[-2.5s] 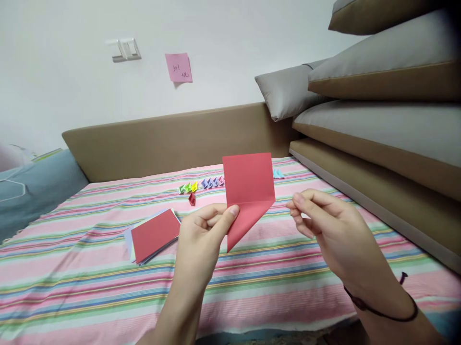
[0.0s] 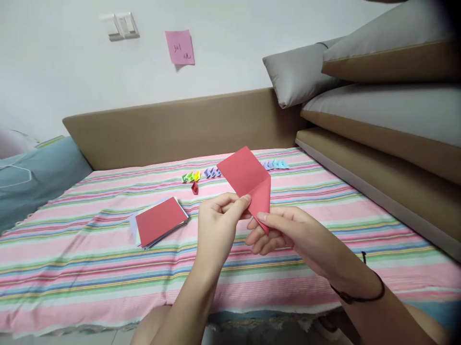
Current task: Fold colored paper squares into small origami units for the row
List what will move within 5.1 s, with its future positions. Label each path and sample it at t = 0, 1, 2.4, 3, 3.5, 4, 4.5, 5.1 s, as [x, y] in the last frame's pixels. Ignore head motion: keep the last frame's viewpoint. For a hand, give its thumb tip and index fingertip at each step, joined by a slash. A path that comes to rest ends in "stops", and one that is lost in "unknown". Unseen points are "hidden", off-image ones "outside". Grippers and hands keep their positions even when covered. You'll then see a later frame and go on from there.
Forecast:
red paper sheet: [249, 182] [248, 182] [248, 211] [256, 220] [255, 213] [253, 213] [250, 220] [257, 209]
left hand: [251, 197]/[250, 213] [246, 195]/[246, 214] [248, 207]/[250, 207] [246, 219]/[250, 217] [248, 222]/[251, 220] [249, 220]/[251, 224] [246, 219]/[244, 222] [252, 224]/[243, 208]
right hand: [255, 213]/[249, 231] [251, 220]/[241, 229] [273, 206]/[264, 213] [270, 224]/[270, 217] [270, 221]/[268, 216] [268, 220]/[266, 216] [261, 226]/[259, 209] [272, 215]/[269, 201]

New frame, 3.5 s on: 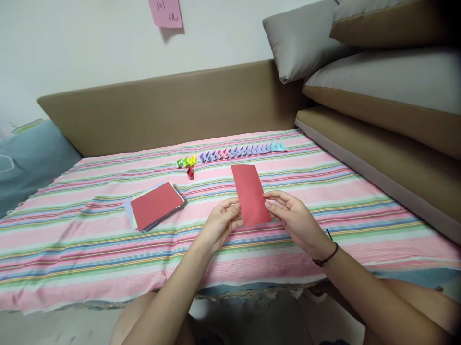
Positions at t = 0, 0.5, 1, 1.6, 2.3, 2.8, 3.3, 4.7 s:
red paper sheet: [250, 195] [248, 195] [245, 201] [252, 190] [255, 185] [263, 198] [266, 198] [246, 206]
left hand: [243, 204]/[246, 202] [244, 202]/[246, 206] [241, 200]/[239, 204] [247, 205]/[238, 190] [244, 203]/[243, 189] [243, 203]/[244, 200] [237, 201]/[239, 197] [239, 200]/[242, 192]
right hand: [265, 201]/[263, 197] [263, 201]/[261, 198] [256, 207]/[254, 191] [267, 196]/[264, 182] [268, 196]/[269, 182] [280, 190]/[290, 167] [283, 189]/[290, 167] [270, 207]/[255, 202]

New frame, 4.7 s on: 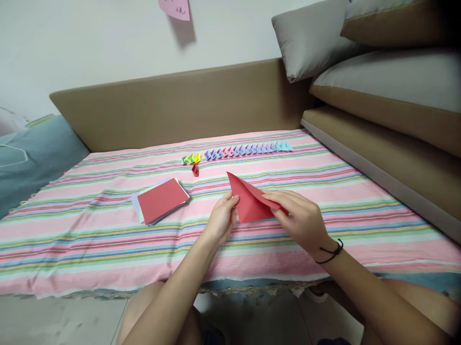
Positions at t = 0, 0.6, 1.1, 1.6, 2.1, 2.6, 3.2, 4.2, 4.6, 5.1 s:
red paper sheet: [251, 202] [250, 200] [249, 201] [253, 203] [264, 194] [265, 196] [264, 234] [259, 221] [266, 196] [277, 228]
right hand: [276, 203]/[260, 198] [265, 211]/[253, 202] [251, 224]/[249, 196] [267, 205]/[261, 189] [280, 187]/[272, 183] [283, 194]/[277, 192] [287, 244]/[273, 242] [271, 214]/[273, 221] [275, 193]/[276, 192] [332, 215]/[313, 235]

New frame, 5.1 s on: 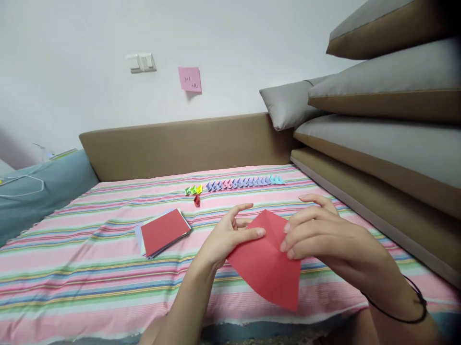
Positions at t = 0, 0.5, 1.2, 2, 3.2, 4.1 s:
red paper sheet: [269, 257] [263, 207] [274, 223] [278, 230] [269, 206] [270, 215]
left hand: [266, 230]/[254, 204] [240, 206]/[239, 192] [264, 215]/[267, 200] [273, 217]/[269, 210] [258, 203]/[251, 194] [272, 210]/[265, 205]
right hand: [304, 245]/[292, 261] [301, 206]/[289, 208] [285, 220]/[281, 198] [284, 215]/[296, 174] [282, 206]/[286, 188] [288, 205]/[286, 209]

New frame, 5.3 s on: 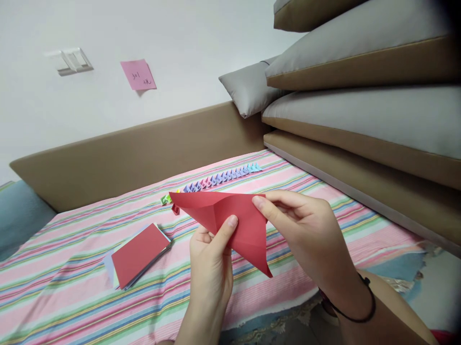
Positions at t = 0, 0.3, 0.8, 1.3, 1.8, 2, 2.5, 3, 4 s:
red paper sheet: [235, 221] [235, 221] [235, 219] [246, 206] [242, 207] [240, 208] [236, 218] [235, 219] [236, 225]
left hand: [239, 213]/[231, 206] [237, 214]/[231, 209] [238, 212]/[232, 209] [236, 213]/[229, 204] [230, 210]/[220, 201] [228, 211]/[215, 199] [233, 215]/[228, 207] [231, 216]/[224, 203] [219, 214]/[209, 200]
right hand: [254, 200]/[245, 206] [256, 198]/[249, 202] [255, 197]/[248, 199] [266, 185]/[262, 187] [261, 188]/[256, 185] [260, 189]/[256, 189] [250, 197]/[248, 200] [249, 198]/[247, 202] [248, 204]/[246, 207]

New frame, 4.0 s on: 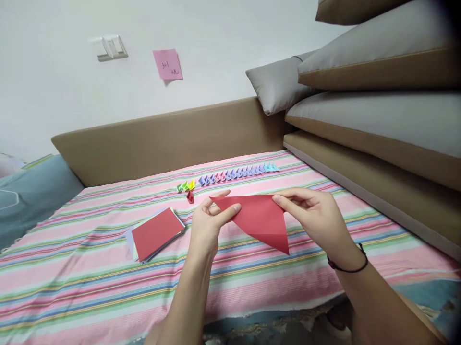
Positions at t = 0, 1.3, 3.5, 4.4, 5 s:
red paper sheet: [258, 217] [259, 216] [266, 224] [248, 220] [251, 219]
left hand: [243, 204]/[230, 190] [221, 200]/[213, 194] [206, 204]/[211, 210] [234, 203]/[225, 201] [232, 205]/[222, 203]
right hand: [273, 198]/[270, 200] [283, 196]/[280, 198] [296, 203]/[298, 203] [275, 203]/[272, 203] [280, 201]/[275, 204]

